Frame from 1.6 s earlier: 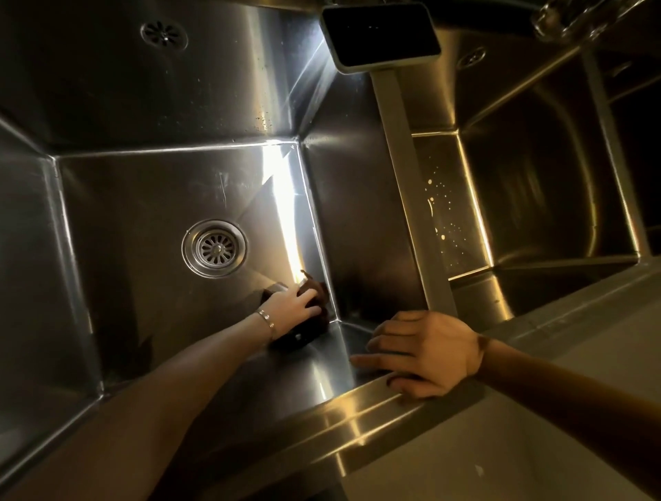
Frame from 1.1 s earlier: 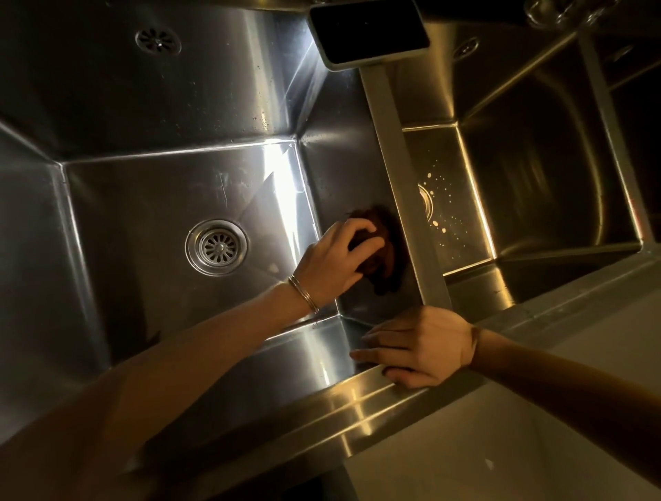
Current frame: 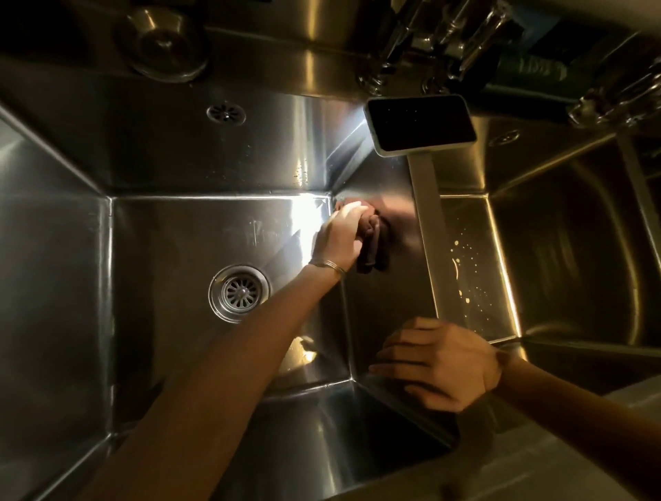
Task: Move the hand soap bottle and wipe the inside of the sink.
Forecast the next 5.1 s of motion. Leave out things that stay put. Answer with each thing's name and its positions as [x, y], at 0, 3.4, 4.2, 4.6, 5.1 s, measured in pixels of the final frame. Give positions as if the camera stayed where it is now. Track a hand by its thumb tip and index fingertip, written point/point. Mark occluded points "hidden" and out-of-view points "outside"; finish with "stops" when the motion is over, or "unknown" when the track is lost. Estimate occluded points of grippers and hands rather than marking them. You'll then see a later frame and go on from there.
dark reddish-brown cloth: [360, 233] hidden [218, 180] [245, 193] [177, 183]

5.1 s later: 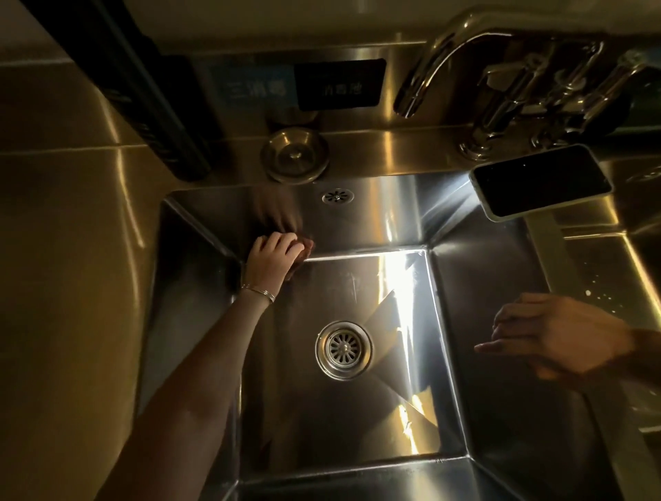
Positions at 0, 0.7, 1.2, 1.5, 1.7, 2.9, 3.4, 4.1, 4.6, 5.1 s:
dark reddish-brown cloth: [293, 254] [243, 246] [253, 292] [236, 302] [236, 297] [277, 277] [247, 289] [269, 335] [262, 345] [268, 420]
left hand: [288, 259]/[296, 251] [241, 273]/[244, 243] [248, 296]/[251, 282] [185, 342]/[174, 345] [188, 340]/[172, 349] [190, 334]/[171, 351] [189, 323]/[194, 306] [182, 334]/[167, 345] [184, 334]/[179, 337] [167, 386]/[168, 378]
right hand: [521, 372]/[487, 359] [535, 380]/[499, 363] [509, 384]/[462, 346] [309, 318]/[286, 294] [262, 312]/[248, 277] [265, 292]/[275, 268] [241, 312]/[244, 284] [278, 333]/[276, 297] [268, 391]/[253, 358] [292, 447]/[263, 429]

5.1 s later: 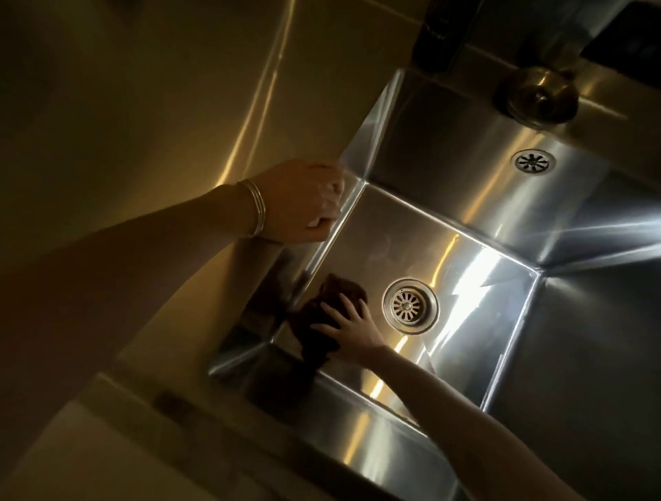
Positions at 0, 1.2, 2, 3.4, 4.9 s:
dark reddish-brown cloth: [330, 313] [329, 344] [361, 366] [387, 383] [464, 417]
left hand: [334, 218]/[320, 217] [279, 266]/[310, 225] [279, 266]/[308, 229] [361, 427]/[333, 429] [419, 421]/[455, 442]
right hand: [327, 348]/[312, 320] [339, 364]/[315, 352] [382, 405]/[358, 389] [383, 398]/[358, 383] outside/[448, 490]

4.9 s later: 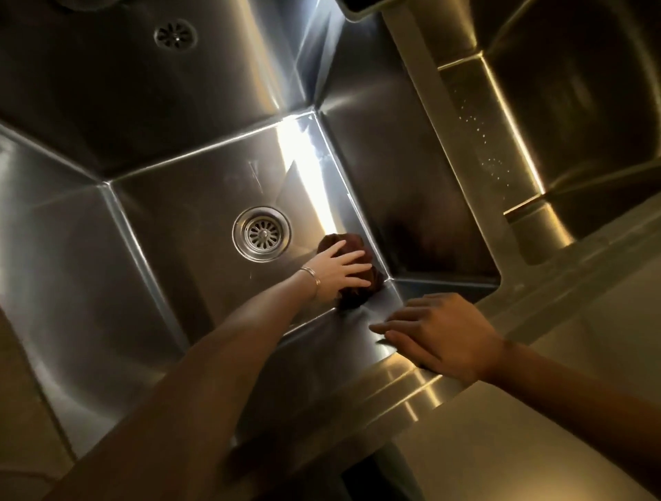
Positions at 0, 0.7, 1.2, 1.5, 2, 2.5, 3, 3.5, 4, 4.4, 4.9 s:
dark reddish-brown cloth: [351, 268] [332, 274] [343, 263] [321, 215] [320, 217] [330, 183] [335, 174] [347, 175] [390, 155] [317, 195] [310, 233]
left hand: [341, 295]/[370, 280] [328, 305]/[359, 293] [348, 287]/[373, 276] [338, 232]/[351, 209] [340, 239]/[318, 201] [334, 187]/[340, 159] [345, 180]/[336, 147] [355, 184]/[360, 156] [386, 169]/[402, 140] [331, 196]/[336, 174] [319, 258]/[329, 224]
right hand: [387, 328]/[365, 331] [431, 256]/[412, 247] [436, 226]/[418, 228] [438, 229]/[422, 232] [446, 235]/[427, 234] [440, 230]/[426, 232] [442, 233]/[443, 233] [442, 232]/[448, 234] [445, 231]/[450, 236] [445, 230]/[444, 234] [450, 237]/[416, 235]

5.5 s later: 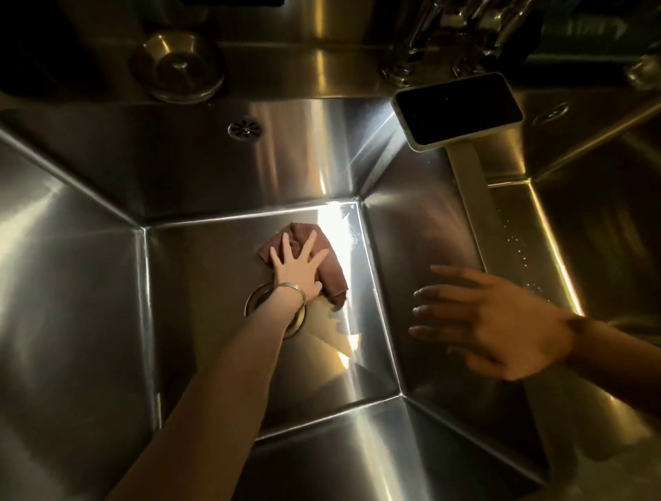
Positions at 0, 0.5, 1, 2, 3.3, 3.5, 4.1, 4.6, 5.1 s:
dark reddish-brown cloth: [308, 259] [349, 278] [333, 237] [380, 190] [428, 230] [397, 267] [233, 274] [278, 386] [357, 390]
left hand: [322, 281]/[329, 249] [353, 300]/[371, 272] [339, 259]/[352, 228] [386, 217]/[402, 179] [422, 261]/[423, 215] [394, 279]/[401, 267] [222, 282]/[240, 253] [261, 400]/[294, 369] [345, 407]/[382, 401]
right hand: [451, 352]/[418, 332] [456, 351]/[424, 338] [460, 352]/[421, 338] [456, 349]/[429, 337] [457, 347]/[435, 342] [457, 349]/[431, 340] [456, 341]/[428, 332] [452, 340]/[429, 328] [451, 339]/[445, 328]

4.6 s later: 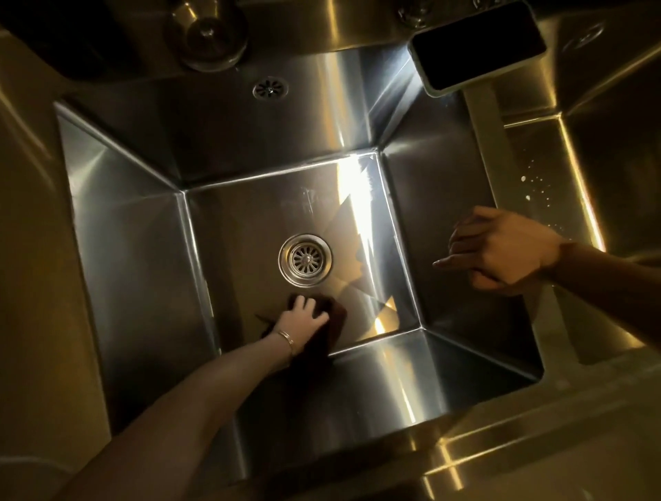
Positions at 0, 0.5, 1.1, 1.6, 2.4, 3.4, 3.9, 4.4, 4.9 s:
dark reddish-brown cloth: [312, 322] [380, 324] [338, 379] [426, 402] outside outside outside outside outside
left hand: [299, 333]/[324, 308] [371, 338]/[403, 332] [313, 372]/[354, 373] [401, 403]/[451, 395] outside [614, 283]/[616, 235] outside/[616, 308] [628, 409]/[594, 381] [616, 434]/[570, 386]
right hand: [463, 271]/[443, 263] [462, 270]/[458, 263] [460, 275]/[428, 252] outside/[643, 407] outside outside outside outside outside

